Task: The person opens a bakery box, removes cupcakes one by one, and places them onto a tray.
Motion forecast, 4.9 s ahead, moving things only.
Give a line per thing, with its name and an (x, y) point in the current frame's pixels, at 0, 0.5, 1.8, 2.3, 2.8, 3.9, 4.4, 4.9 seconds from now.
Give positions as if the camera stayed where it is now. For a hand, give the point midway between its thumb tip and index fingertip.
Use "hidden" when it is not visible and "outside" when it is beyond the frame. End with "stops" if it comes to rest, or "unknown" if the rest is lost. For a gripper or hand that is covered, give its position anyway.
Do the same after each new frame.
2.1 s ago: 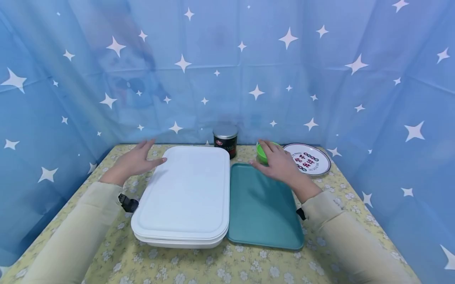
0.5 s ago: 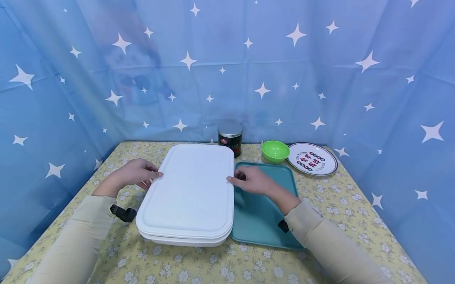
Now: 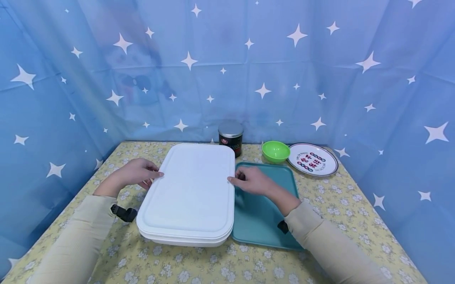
white box lid: (192, 189) (186, 183) (125, 175) (113, 177) (108, 179) (116, 192) stops
left hand: (168, 175) (161, 167) (97, 162) (83, 165) (80, 170) (87, 176) (94, 171) (111, 166)
right hand: (237, 181) (232, 175) (177, 168) (162, 169) (155, 172) (152, 172) (150, 167) (164, 158)

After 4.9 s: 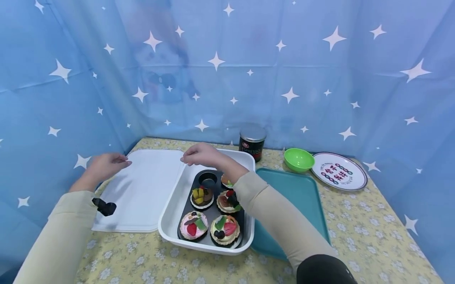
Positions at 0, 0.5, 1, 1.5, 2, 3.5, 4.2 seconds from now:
cupcake with kiwi and yellow fruit topping: (227, 181) (227, 181) (227, 181) (231, 181) (232, 181) (234, 175) (242, 168)
left hand: (135, 162) (169, 169) (190, 170) stops
right hand: (187, 159) (218, 165) (234, 173) (233, 182) (234, 182) (234, 176) (244, 170)

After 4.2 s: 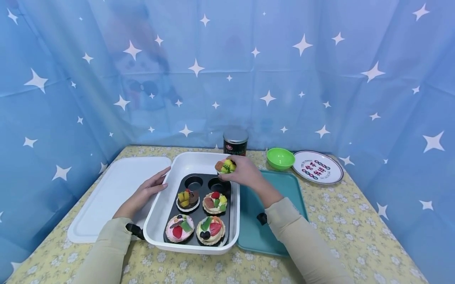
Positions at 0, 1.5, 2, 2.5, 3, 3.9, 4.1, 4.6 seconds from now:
cupcake with kiwi and yellow fruit topping: (225, 168) (253, 167) (253, 169) stops
right hand: (228, 170) (255, 166) (255, 169) (255, 170) (255, 167) (251, 165) (250, 163) (243, 162)

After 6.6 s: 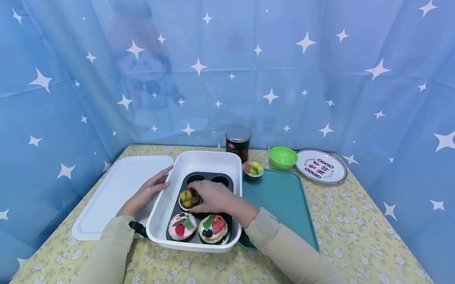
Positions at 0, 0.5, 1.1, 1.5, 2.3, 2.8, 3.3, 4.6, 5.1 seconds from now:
chocolate cupcake with mango topping: (190, 200) (189, 199) (189, 197) (189, 196) (192, 190) (197, 185) (211, 178) (261, 164) (278, 163)
right hand: (194, 200) (194, 200) (192, 198) (192, 197) (195, 191) (201, 186) (216, 178) (264, 163) (281, 162)

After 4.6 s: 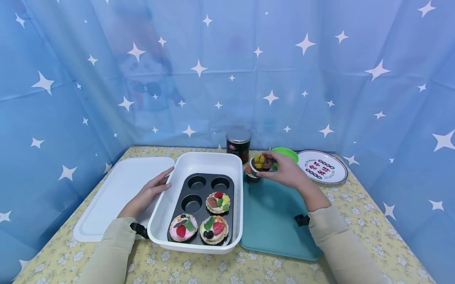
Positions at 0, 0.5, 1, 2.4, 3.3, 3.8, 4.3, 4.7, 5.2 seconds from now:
chocolate cupcake with mango topping: (262, 165) (278, 163) (282, 169) (281, 177) stops
right hand: (265, 164) (282, 163) (285, 168) (285, 166) (259, 167) (231, 190) (224, 202) stops

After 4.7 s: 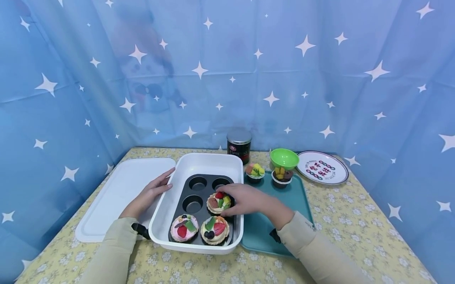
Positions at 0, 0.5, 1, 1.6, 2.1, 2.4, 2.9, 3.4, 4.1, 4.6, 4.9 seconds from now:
cream cupcake with strawberry, leaf and biscuit: (219, 204) (219, 204) (219, 204) (217, 204) (217, 202) (217, 198) (222, 192) (232, 187) (249, 182) (255, 180) (256, 181)
right hand: (224, 202) (223, 204) (223, 204) (222, 205) (222, 203) (223, 201) (228, 195) (238, 190) (254, 184) (261, 182) (261, 183)

